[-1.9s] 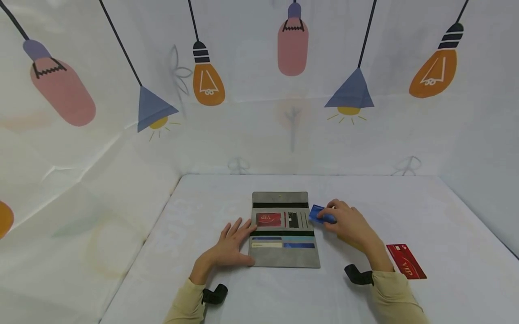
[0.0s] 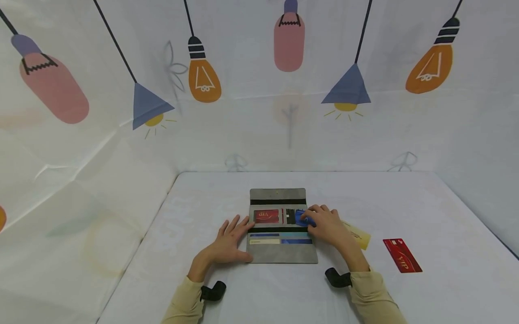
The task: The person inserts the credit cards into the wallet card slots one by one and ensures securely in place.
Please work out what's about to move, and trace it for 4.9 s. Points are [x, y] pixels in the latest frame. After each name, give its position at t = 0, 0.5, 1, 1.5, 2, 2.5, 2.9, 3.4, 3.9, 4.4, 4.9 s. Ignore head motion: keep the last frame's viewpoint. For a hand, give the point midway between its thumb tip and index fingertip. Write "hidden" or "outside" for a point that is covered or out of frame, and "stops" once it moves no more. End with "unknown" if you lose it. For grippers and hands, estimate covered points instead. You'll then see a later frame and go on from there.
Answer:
blue card: [306, 218] [305, 217] [305, 216] [306, 217] [307, 217] [305, 216] [301, 217] [298, 216] [295, 215] hidden hidden
right hand: [308, 226] [307, 224] [306, 223] [316, 222] [318, 221] [313, 219] [306, 219] [300, 219] [293, 218] [292, 221] [296, 223]

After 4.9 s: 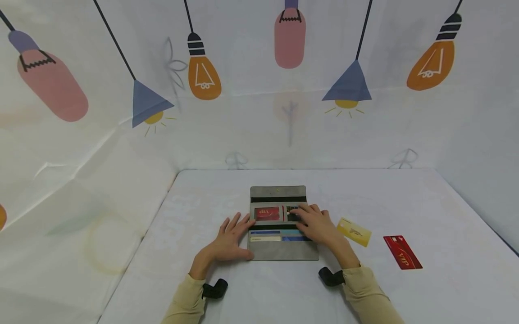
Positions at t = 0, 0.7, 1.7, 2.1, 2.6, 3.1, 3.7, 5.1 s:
yellow VIP card: [354, 232] hidden [367, 221] [364, 218] [356, 213] [347, 209] [334, 207] [307, 214]
right hand: [296, 220] [326, 224] [370, 220] [368, 217] [358, 213] [347, 208] [333, 208] [310, 222]

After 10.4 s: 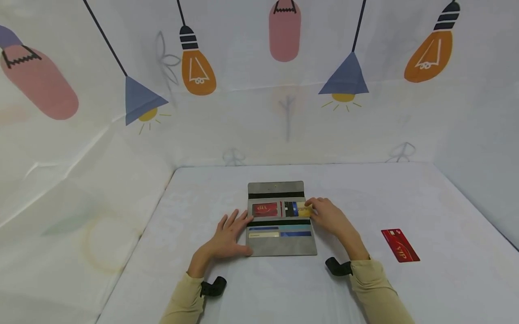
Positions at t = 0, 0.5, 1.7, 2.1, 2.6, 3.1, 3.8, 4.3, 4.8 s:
right hand: [311, 212] [309, 214] [303, 220] [301, 220] [303, 214] [310, 217] [310, 219] [307, 218] [306, 218]

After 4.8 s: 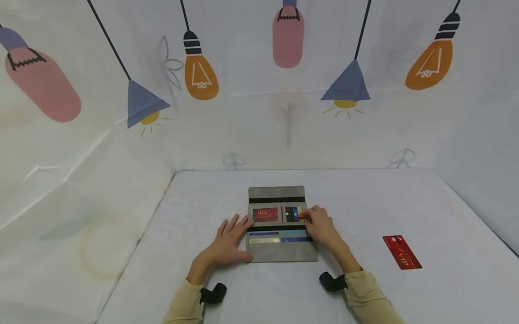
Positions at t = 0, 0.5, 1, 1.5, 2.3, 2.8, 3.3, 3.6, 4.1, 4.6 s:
red VIP card: [402, 252] [402, 252] [402, 252] [402, 252] [402, 252] [408, 258] [401, 251] [391, 245] [392, 241] [378, 231]
right hand: [306, 223] [309, 222] [313, 224] [356, 224] [396, 243] [406, 253] [396, 244] [384, 237] [381, 227] [374, 215]

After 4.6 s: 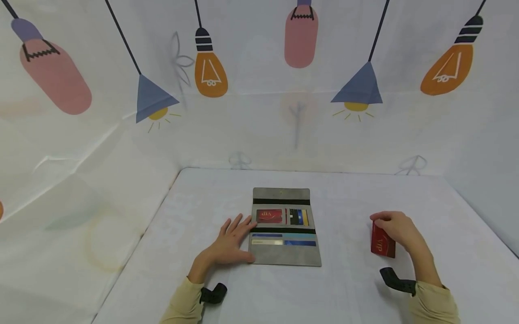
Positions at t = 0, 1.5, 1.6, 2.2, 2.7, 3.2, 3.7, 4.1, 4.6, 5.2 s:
red VIP card: [384, 239] [330, 213] [329, 212] [321, 214] [321, 214] [323, 215] [321, 219] stops
right hand: [380, 222] [340, 199] [340, 198] [334, 204] [333, 206] [335, 211] [326, 219] [324, 226] [326, 226] [326, 222]

